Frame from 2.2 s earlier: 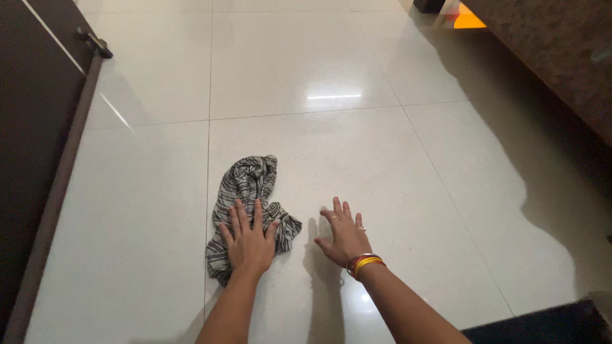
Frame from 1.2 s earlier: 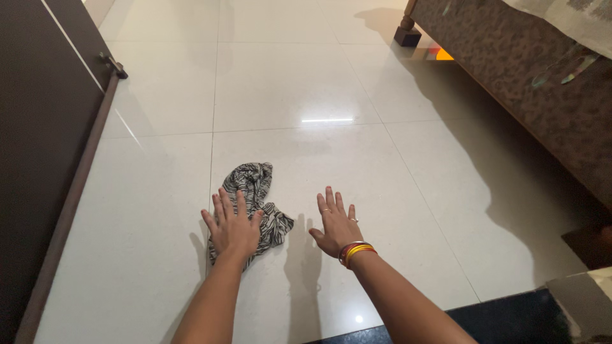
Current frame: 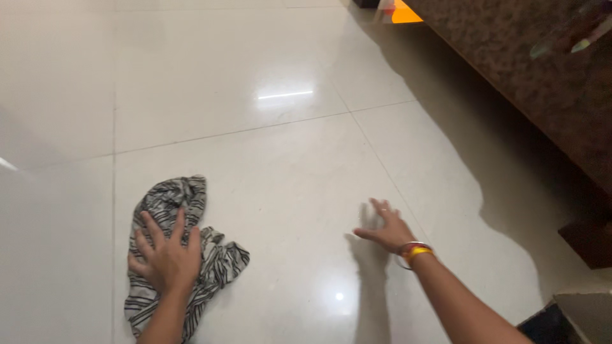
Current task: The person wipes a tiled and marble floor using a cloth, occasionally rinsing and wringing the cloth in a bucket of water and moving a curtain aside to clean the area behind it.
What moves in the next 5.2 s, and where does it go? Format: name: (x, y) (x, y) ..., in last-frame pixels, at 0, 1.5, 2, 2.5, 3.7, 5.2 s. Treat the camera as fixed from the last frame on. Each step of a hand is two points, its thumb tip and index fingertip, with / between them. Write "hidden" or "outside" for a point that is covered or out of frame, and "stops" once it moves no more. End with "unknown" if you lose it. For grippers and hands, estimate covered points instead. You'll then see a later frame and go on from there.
black and white striped cloth: (180, 250) (334, 159) (445, 192) (381, 158) outside (340, 277)
left hand: (196, 229)/(180, 210) (329, 155)/(314, 138) (454, 205)/(467, 195) (369, 155)/(360, 137) outside (359, 261)/(366, 236)
right hand: (356, 235)/(373, 200) (437, 245)/(471, 198) (441, 255)/(471, 210) (483, 270)/(535, 236) outside (393, 302)/(386, 248)

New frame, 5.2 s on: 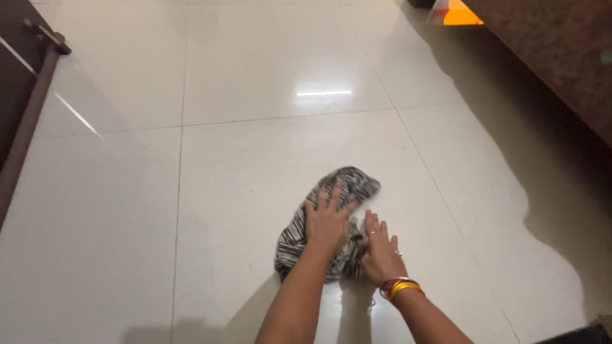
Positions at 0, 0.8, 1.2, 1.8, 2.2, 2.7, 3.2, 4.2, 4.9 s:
black and white striped cloth: (323, 227) (200, 231) (197, 296) (232, 298) outside (191, 328) (171, 341) (299, 282) (375, 335)
left hand: (345, 220)/(354, 199) (197, 209)/(189, 191) (196, 276)/(178, 258) (236, 283)/(235, 252) (155, 333)/(151, 304) (215, 319)/(208, 284) (187, 336)/(184, 298) (332, 269)/(318, 237) (391, 327)/(385, 289)
right hand: (374, 256)/(371, 210) (306, 307)/(299, 251) (316, 313)/(309, 264) (289, 343)/(288, 285) outside/(274, 303) outside/(280, 306) outside/(304, 339) outside/(461, 310) (431, 327)/(427, 280)

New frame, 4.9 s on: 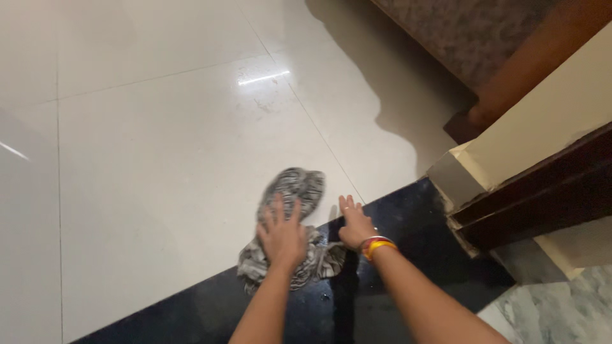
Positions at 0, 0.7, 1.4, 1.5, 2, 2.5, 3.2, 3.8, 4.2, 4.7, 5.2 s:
black and white striped cloth: (289, 234) (294, 224) (394, 236) (386, 244) (414, 263) (456, 302) (434, 313) (427, 298) stops
left hand: (302, 226)/(295, 197) (317, 211)/(309, 183) (421, 248)/(444, 238) (407, 255)/(435, 252) (451, 284)/(466, 260) (503, 327)/(524, 308) (485, 338)/(490, 335) outside outside/(582, 329) outside/(570, 318) outside
right hand: (346, 231)/(342, 196) (412, 252)/(426, 217) (448, 295)/(469, 265) (449, 294)/(467, 263) (497, 323)/(511, 282) outside/(596, 317) outside outside outside outside outside

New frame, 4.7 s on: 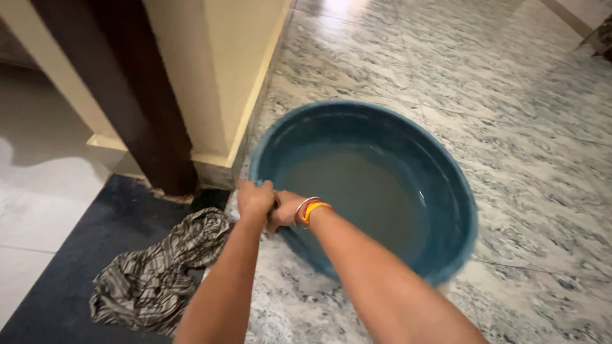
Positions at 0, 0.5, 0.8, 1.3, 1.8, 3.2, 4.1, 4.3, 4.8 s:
black and white striped cloth: (159, 272) (159, 272) (159, 272) (159, 272) (162, 277) outside outside outside outside
round blue plastic basin: (363, 193) (360, 126) (359, 109) stops
left hand: (267, 184)/(246, 187) (307, 154)/(301, 162) (293, 176)/(292, 167) (212, 209)/(206, 194) (190, 266)/(195, 241) outside outside outside unknown
right hand: (272, 229)/(266, 214) (335, 188)/(319, 162) (350, 168)/(348, 154) (295, 193)/(275, 164) (228, 247)/(213, 225) outside outside outside outside

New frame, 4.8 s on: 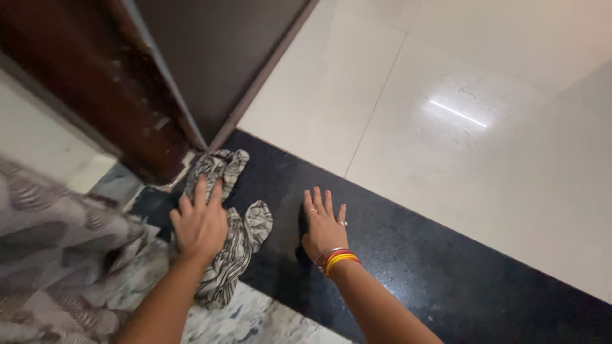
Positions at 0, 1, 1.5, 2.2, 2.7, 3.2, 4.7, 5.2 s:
black and white striped cloth: (220, 227) (268, 260) (276, 252) (407, 313) outside outside outside outside
left hand: (220, 211)/(217, 183) (293, 259)/(295, 227) (292, 234)/(293, 209) (447, 318)/(453, 289) outside outside outside/(232, 325) outside/(227, 317)
right hand: (313, 235)/(309, 192) (323, 282)/(323, 233) (428, 341)/(430, 285) outside outside outside (324, 314)/(321, 291) (288, 331)/(296, 300)

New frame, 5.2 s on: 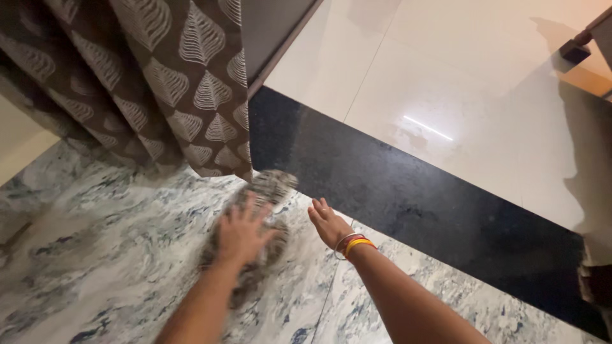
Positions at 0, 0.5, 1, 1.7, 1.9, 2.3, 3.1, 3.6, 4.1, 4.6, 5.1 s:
black and white striped cloth: (249, 237) (207, 230) stops
brown leaf-patterned curtain: (148, 86) (148, 86) (148, 86) (65, 21) (65, 20) (51, 16) (154, 20) (192, 16) (235, 22) (221, 27) (208, 33)
left hand: (278, 231)/(268, 200) (216, 200)/(208, 194) (199, 168)/(151, 145) (160, 119)/(129, 112) (144, 107)/(85, 109) (122, 94)/outside (181, 97)/(159, 90) (219, 97)/(222, 98) (200, 151)/(194, 117) (212, 171)/(209, 134) (237, 207)/(220, 158)
right hand: (310, 213)/(313, 202) (279, 203)/(290, 186) (218, 173)/(228, 147) (202, 143)/(194, 103) (189, 132)/(180, 95) (166, 127)/(159, 88) (172, 135)/(190, 72) (208, 126)/(232, 73) (253, 107)/(257, 98) (244, 110)/(253, 100) (243, 110)/(250, 102)

